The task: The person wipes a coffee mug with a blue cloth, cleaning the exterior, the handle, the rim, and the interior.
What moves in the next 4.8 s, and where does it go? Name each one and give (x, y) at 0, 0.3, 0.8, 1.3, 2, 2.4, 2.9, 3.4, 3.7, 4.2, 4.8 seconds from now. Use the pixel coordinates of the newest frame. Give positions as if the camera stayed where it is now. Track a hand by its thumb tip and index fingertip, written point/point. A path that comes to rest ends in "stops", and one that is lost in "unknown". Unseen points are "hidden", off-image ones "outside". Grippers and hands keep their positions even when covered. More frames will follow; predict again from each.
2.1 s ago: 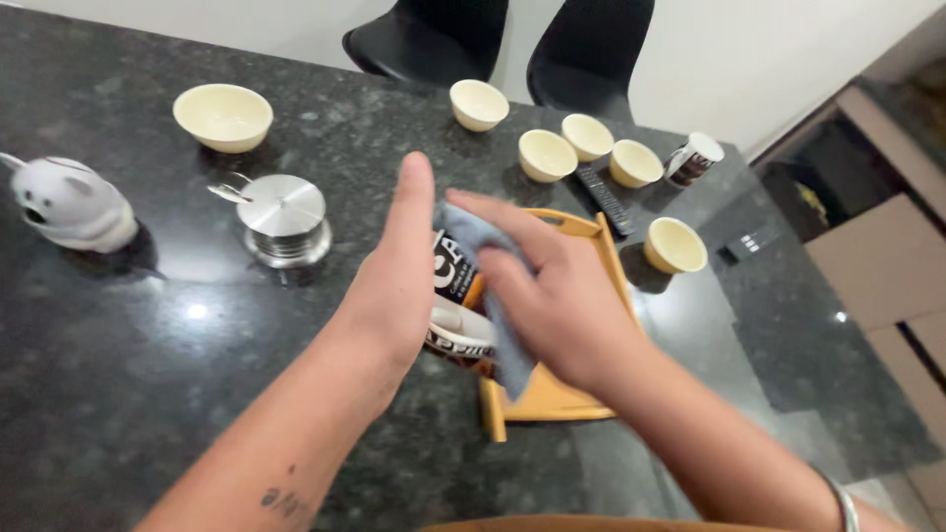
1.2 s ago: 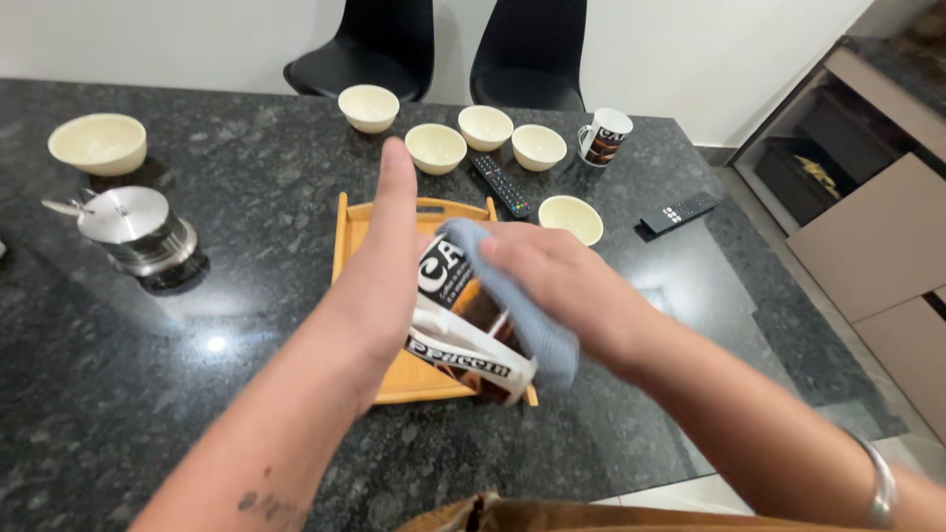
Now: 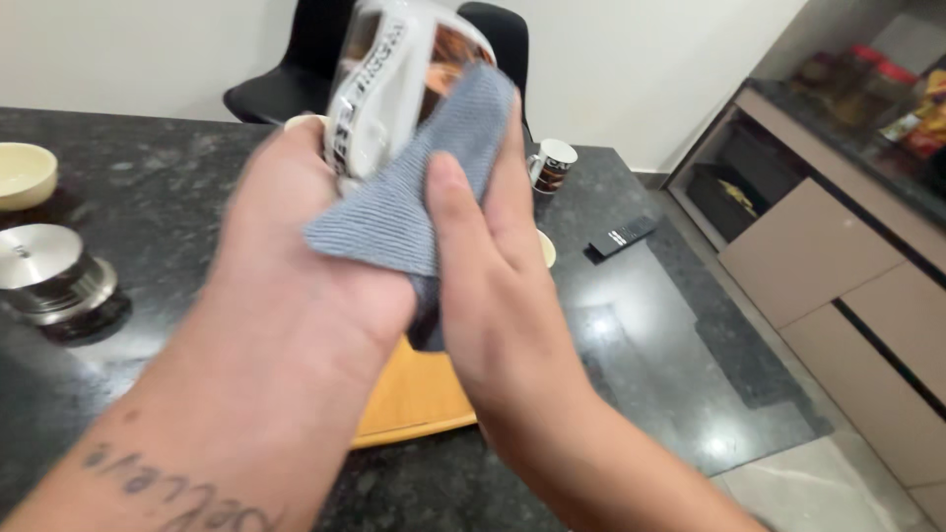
cappuccino-print coffee mug: (406, 81) (558, 98) (577, 173) (494, 148) (407, 152) (326, 155) (305, 147) (311, 199) (336, 155) (519, 250) (552, 239)
blue cloth: (421, 199) (652, 62) (610, 186) (645, 144) (446, 270) (482, 203) (403, 127) (424, 146) (471, 232) (523, 221) (633, 210)
left hand: (351, 96)/(404, 79) (471, 115)/(527, 110) (552, 152)/(593, 145) (423, 77)/(494, 86) (367, 42)/(412, 125) (225, 26)/(350, 105) (231, 113)/(328, 116) (299, 128)/(399, 127) (361, 111)/(444, 160) (483, 48)/(450, 61) (552, 169)/(564, 198)
right hand: (451, 165)/(468, 94) outside (681, 125)/(574, 158) (748, 33)/(684, 7) (419, 178)/(403, 151) (416, 141)/(337, 181) (438, 87)/(365, 94) (450, 92)/(397, 101) (458, 172)/(426, 137) (516, 146)/(469, 110) (556, 108)/(517, 177)

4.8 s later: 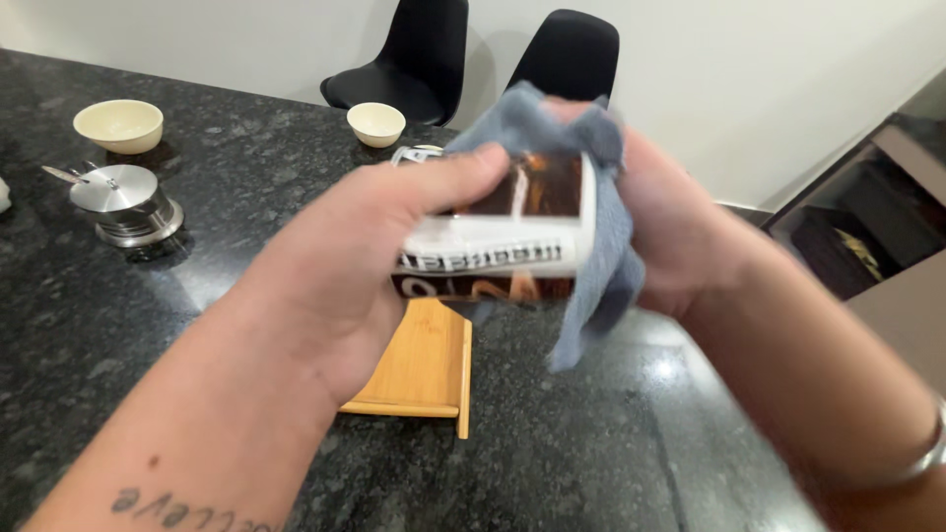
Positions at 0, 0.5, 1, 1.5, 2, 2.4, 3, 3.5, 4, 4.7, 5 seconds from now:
cappuccino-print coffee mug: (495, 229) (376, 161) (336, 137) (403, 194) (419, 246) (373, 119) (360, 124) (424, 271) (449, 164) (413, 52) (366, 110)
blue cloth: (599, 214) (450, 149) (368, 212) (488, 97) (439, 146) (394, 131) (423, 118) (417, 216) (531, 268) (514, 45) (397, 151)
left hand: (493, 154)/(522, 191) (297, 107)/(377, 88) (237, 93)/(341, 100) (351, 99)/(409, 161) (446, 154)/(484, 227) (338, 108)/(392, 108) (354, 119)/(398, 120) (398, 41)/(460, 139) (413, 104)/(419, 153) (390, 59)/(436, 71) (321, 7)/(368, 74)
right hand: (521, 95)/(482, 164) (450, 161)/(446, 107) (373, 235)/(359, 188) (537, 33)/(491, 31) (416, 96)/(393, 193) (403, 138)/(424, 107) (443, 124)/(405, 139) (382, 160)/(375, 138) (498, 110)/(434, 141) outside (381, 185)/(356, 140)

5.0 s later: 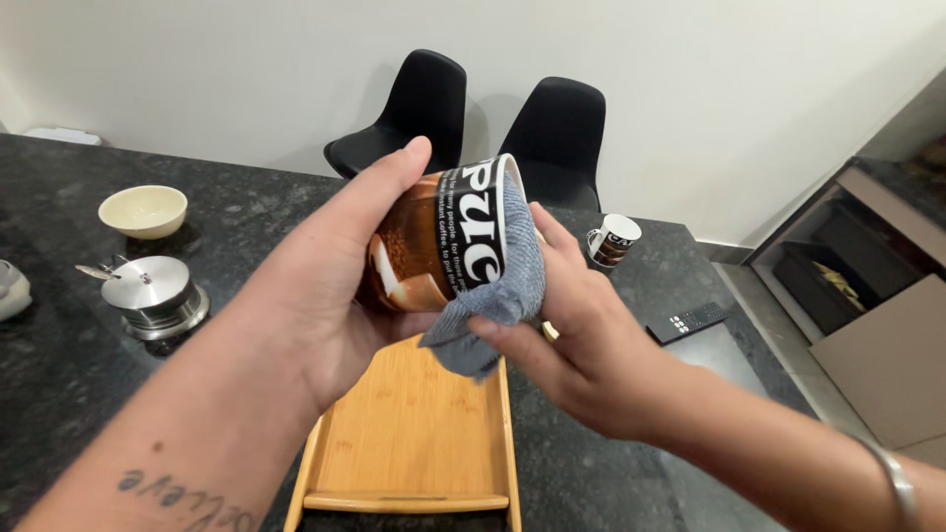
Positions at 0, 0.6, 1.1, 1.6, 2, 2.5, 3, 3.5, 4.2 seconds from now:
cappuccino-print coffee mug: (443, 239) (381, 223) (467, 340) (451, 314) (525, 326) (511, 302) (475, 285) (481, 311) (480, 433)
blue cloth: (495, 296) (616, 205) (532, 293) (458, 372) (558, 409) (617, 317) (594, 333) (552, 272) (465, 363)
left hand: (410, 154)/(441, 202) (335, 143)/(353, 161) (480, 231)/(477, 260) (416, 242)/(445, 269) (457, 269)/(505, 291) (428, 251)/(485, 278) (417, 270)/(455, 255) (383, 267)/(504, 269) (373, 247)/(502, 320)
right hand: (479, 328)/(455, 287) (638, 167)/(580, 158) (461, 393)/(440, 365) (481, 377)/(466, 331) (564, 272)/(514, 292) (614, 314)/(577, 311) (613, 325)/(583, 310) (578, 255)/(540, 270) (460, 387)/(415, 276)

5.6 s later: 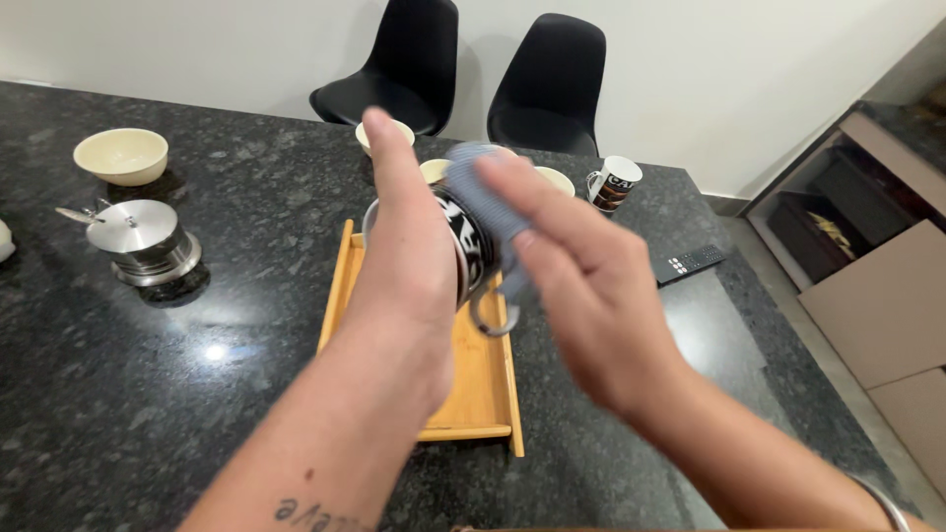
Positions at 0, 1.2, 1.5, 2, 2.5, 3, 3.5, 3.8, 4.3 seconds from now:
cappuccino-print coffee mug: (466, 244) (458, 172) (450, 212) (430, 304) (317, 202) (455, 214) (607, 276) (616, 271) (502, 242)
blue cloth: (485, 199) (557, 259) (468, 219) (452, 253) (442, 227) (549, 168) (675, 328) (683, 310) (614, 239)
left hand: (375, 116)/(436, 171) (390, 144)/(443, 139) (384, 175)/(498, 203) (400, 149)/(496, 176) (250, 126)/(313, 150) (403, 135)/(442, 161) (571, 182)/(593, 206) (664, 215)/(603, 190) (468, 174)/(488, 197)
right hand: (524, 237)/(488, 162) (587, 238)/(554, 182) (530, 239)/(504, 160) (413, 213)/(391, 194) (446, 227)/(437, 179) (551, 191)/(537, 141) (644, 213)/(605, 224) (656, 211)/(612, 244) (632, 253)/(572, 218)

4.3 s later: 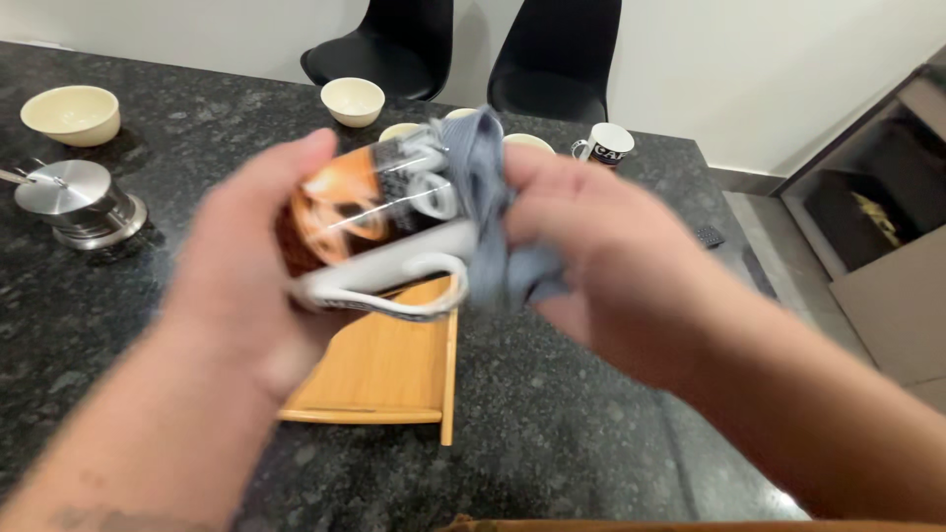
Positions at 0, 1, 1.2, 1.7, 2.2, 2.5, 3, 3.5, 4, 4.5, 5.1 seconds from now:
cappuccino-print coffee mug: (381, 219) (250, 249) (237, 260) (312, 237) (413, 285) (472, 297) (444, 302) (397, 311) (344, 312) (298, 252) (345, 213)
blue cloth: (491, 214) (315, 297) (339, 293) (401, 281) (511, 289) (572, 225) (536, 238) (511, 272) (424, 209) (326, 234) (443, 147)
left hand: (325, 142)/(365, 169) (231, 156)/(270, 193) (235, 162)/(267, 207) (288, 153)/(337, 189) (384, 231)/(434, 247) (455, 181)/(509, 209) (420, 170)/(477, 219) (367, 181)/(396, 221) (330, 160)/(333, 219) (235, 161)/(267, 187) (334, 176)/(386, 198)
right hand: (510, 230)/(445, 191) (253, 290)/(239, 255) (270, 318)/(230, 285) (388, 308)/(365, 268) (494, 334)/(470, 307) (548, 178)/(513, 192) (520, 243)/(484, 218) (526, 287)/(461, 257) (413, 184)/(413, 193) (312, 261)/(320, 237) (451, 158)/(426, 167)

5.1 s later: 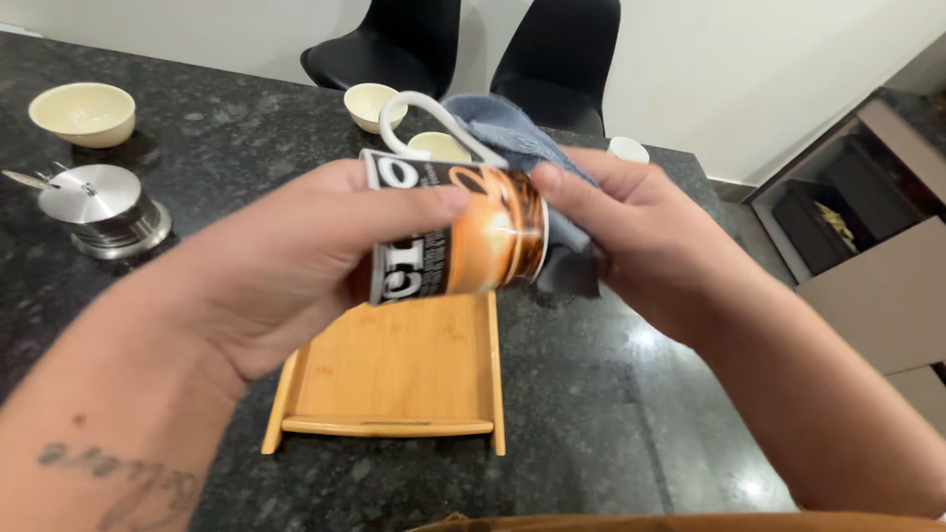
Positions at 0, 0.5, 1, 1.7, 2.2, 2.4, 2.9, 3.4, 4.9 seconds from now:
cappuccino-print coffee mug: (455, 229) (480, 214) (438, 207) (356, 207) (342, 191) (378, 179) (528, 271) (582, 329) (413, 226)
blue cloth: (535, 163) (547, 163) (605, 202) (378, 131) (429, 211) (457, 200) (582, 182) (652, 185) (534, 199)
left hand: (459, 193)/(489, 213) (556, 244)/(555, 258) (501, 238)/(481, 234) (297, 96)/(451, 137) (204, 95)/(361, 99) (267, 117)/(378, 114) (548, 197)/(559, 215) (631, 298)/(612, 287) (335, 200)/(408, 157)
right hand: (551, 175)/(508, 180) (552, 202)/(535, 173) (598, 210)/(580, 187) (450, 255)/(422, 165) (443, 283)/(416, 211) (447, 270)/(443, 220) (576, 147)/(538, 139) (635, 154)/(609, 147) (546, 252)/(536, 164)

